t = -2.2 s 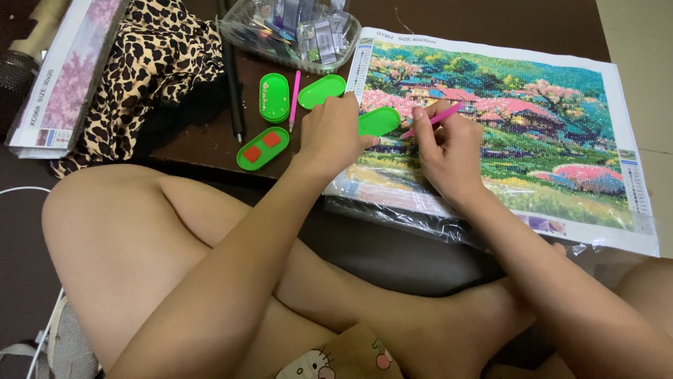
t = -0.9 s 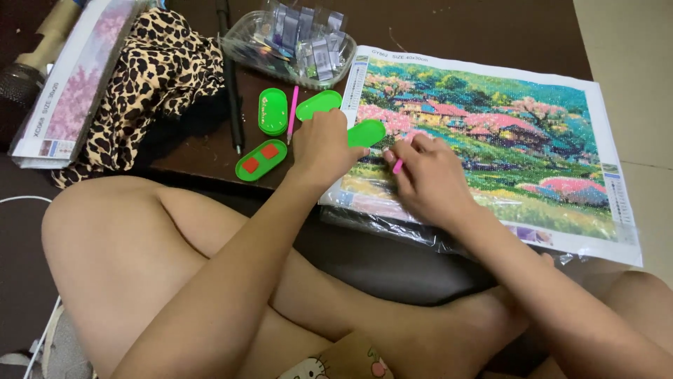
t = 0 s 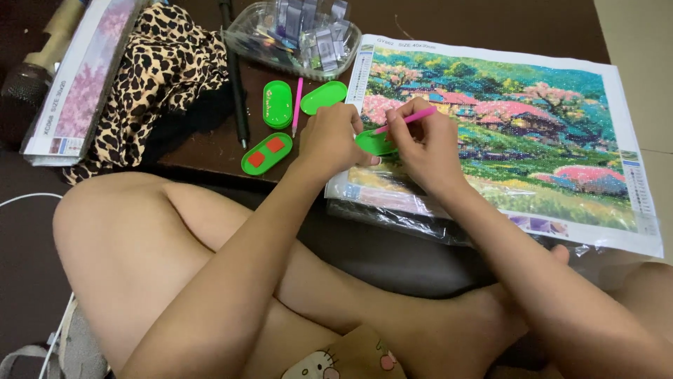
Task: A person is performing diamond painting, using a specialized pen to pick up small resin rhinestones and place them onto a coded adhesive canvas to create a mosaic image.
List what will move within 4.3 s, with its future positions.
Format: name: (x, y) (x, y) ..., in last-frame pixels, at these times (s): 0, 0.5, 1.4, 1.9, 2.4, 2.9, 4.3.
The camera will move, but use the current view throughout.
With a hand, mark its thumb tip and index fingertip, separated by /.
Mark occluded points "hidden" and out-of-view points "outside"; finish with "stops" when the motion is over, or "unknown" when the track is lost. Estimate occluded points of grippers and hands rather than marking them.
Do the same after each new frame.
pink diamond painting pen: (405, 120) (396, 118) (400, 117) (446, 112) (439, 127) (439, 128) (556, 172)
green oval rhinestone tray: (379, 141) (377, 141) (378, 141) (382, 142) (361, 130) (360, 128) (377, 128)
left hand: (370, 165)/(356, 137) (371, 163)/(356, 138) (371, 165)/(357, 140) (380, 165)/(366, 129) (362, 149)/(344, 125) (360, 147)/(342, 126) (390, 155)/(392, 140)
right hand: (391, 113)/(390, 126) (382, 111)/(385, 124) (387, 110)/(388, 123) (430, 99)/(421, 113) (426, 117)/(419, 132) (426, 117)/(421, 133) (540, 156)/(530, 157)

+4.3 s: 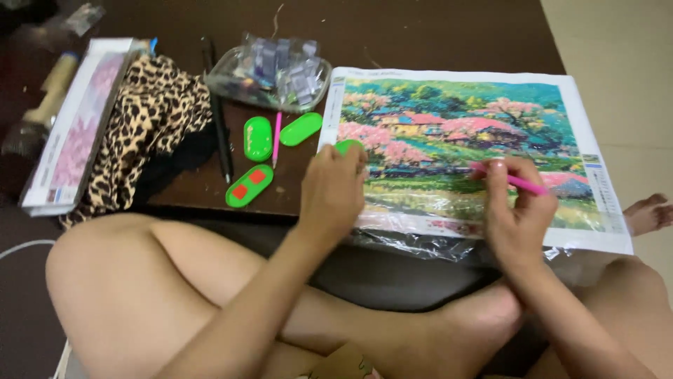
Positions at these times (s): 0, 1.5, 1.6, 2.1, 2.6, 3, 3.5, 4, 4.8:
pink diamond painting pen: (510, 180) (475, 160) (463, 154) (380, 145) (399, 131) (412, 135) (425, 152) (452, 155) (498, 139)
left hand: (361, 175)/(361, 162) (378, 163)/(383, 139) (350, 165)/(359, 135) (324, 139)/(327, 134) (358, 164)/(340, 134) (358, 163)/(338, 143) (350, 154)/(334, 146) stops
right hand: (494, 166)/(486, 167) (479, 178)/(461, 155) (457, 172)/(469, 126) (365, 159)/(373, 155) (381, 139)/(389, 133) (394, 139)/(401, 138) (407, 158)/(416, 158) (433, 161)/(441, 161) (478, 149)/(484, 144)

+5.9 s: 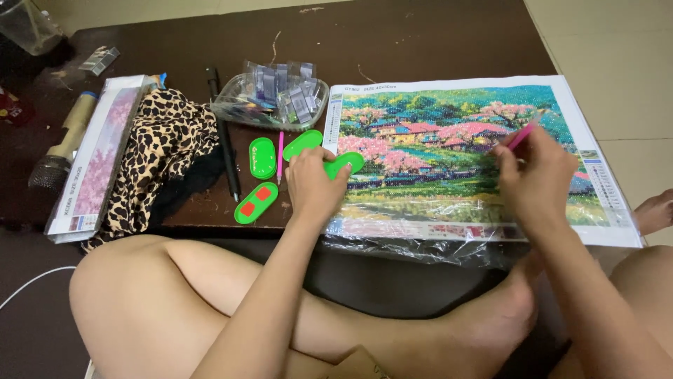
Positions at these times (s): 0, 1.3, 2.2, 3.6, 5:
pink diamond painting pen: (517, 140) (521, 130) (504, 124) (512, 90) (548, 217)
left hand: (345, 171)/(331, 163) (443, 157)/(438, 121) (446, 160)/(435, 130) (442, 158)/(432, 126) (382, 175)/(368, 133)
right hand: (501, 150)/(504, 148) (508, 140)/(512, 137) (492, 135)/(495, 133) (498, 101)/(501, 97) (525, 211)/(518, 200)

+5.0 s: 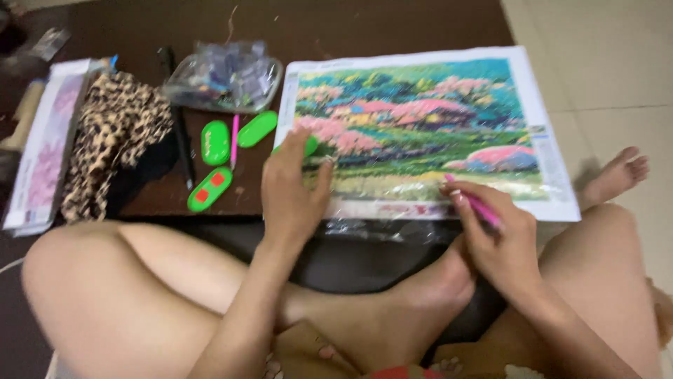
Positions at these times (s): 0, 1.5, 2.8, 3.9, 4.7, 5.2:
pink diamond painting pen: (473, 203) (429, 223) (359, 115) (317, 147) (331, 117) (323, 120)
small bag of dark rhinestones: hidden hidden hidden (296, 120) (307, 128) (307, 128)
left hand: (329, 168)/(311, 130) (368, 225)/(369, 197) (249, 106)/(231, 74) (276, 104)/(287, 88) (297, 145)/(298, 117) (293, 144)/(293, 116)
right hand: (454, 198)/(448, 188) (412, 236)/(406, 209) (344, 110)/(334, 121) (299, 117)/(296, 127) (307, 126)/(316, 119) (303, 142)/(308, 126)

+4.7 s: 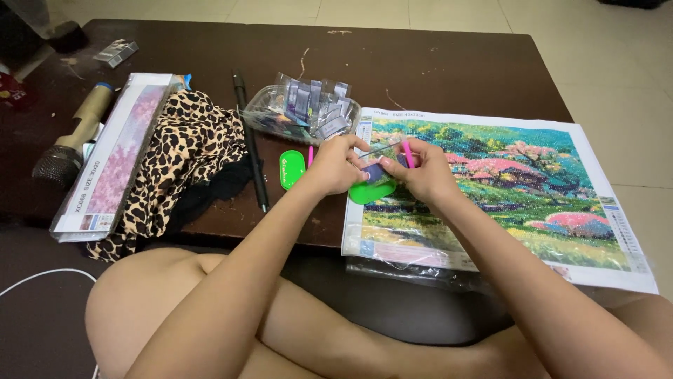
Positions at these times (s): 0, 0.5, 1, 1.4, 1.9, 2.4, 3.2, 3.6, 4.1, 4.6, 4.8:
pink diamond painting pen: (409, 157) (405, 159) (402, 160) (419, 155) (406, 175) (418, 190) (508, 217) (501, 241) (601, 221) (628, 222) (631, 217)
green oval rhinestone tray: (372, 189) (372, 189) (372, 189) (372, 189) (372, 189) (372, 189) (372, 189) (366, 192) (386, 201) (386, 195) (384, 191)
small bag of dark rhinestones: (379, 163) (380, 163) (379, 162) (390, 158) (381, 148) (298, 105) hidden hidden hidden hidden hidden
left hand: (362, 178)/(366, 150) (359, 176)/(363, 148) (362, 175)/(364, 149) (364, 167)/(365, 143) (373, 152)/(383, 138) (280, 118)/(296, 103) (373, 191)/(368, 162) (365, 209)/(348, 187) (378, 210)/(361, 191) (377, 206)/(359, 191) (373, 204)/(356, 189)
right hand: (384, 162)/(392, 156) (382, 177)/(387, 162) (382, 177)/(382, 164) (396, 168)/(400, 157) (397, 152)/(394, 154) (409, 153)/(404, 164) (511, 198)/(499, 193) (500, 212)/(481, 188) (572, 228)/(628, 219) (591, 230)/(626, 240) (599, 223)/(640, 232)

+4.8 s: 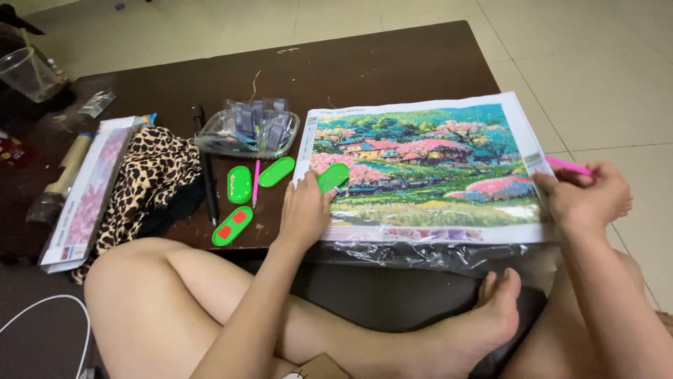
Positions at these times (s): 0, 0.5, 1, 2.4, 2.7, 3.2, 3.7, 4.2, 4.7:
pink diamond painting pen: (569, 166) (473, 189) (406, 261) (425, 236) (429, 222) (397, 218) (354, 225) (369, 174) (361, 186)
green oval rhinestone tray: (329, 179) (366, 193) (374, 230) (387, 222) (389, 210) (355, 211) (320, 219) stops
landscape diamond painting canvas: (420, 164) (406, 157) stops
left hand: (330, 193)/(315, 182) (367, 202)/(353, 180) (370, 244)/(363, 215) (365, 238)/(342, 211) (344, 240)/(318, 212) (335, 225)/(318, 206) (330, 232)/(322, 208) stops
right hand: (543, 178)/(578, 179) (452, 179)/(467, 180) (398, 254)/(412, 245) (405, 239)/(405, 213) (409, 227)/(409, 201) (376, 226)/(377, 199) (342, 233)/(340, 204) (349, 175)/(335, 183) (337, 193)/(340, 205)

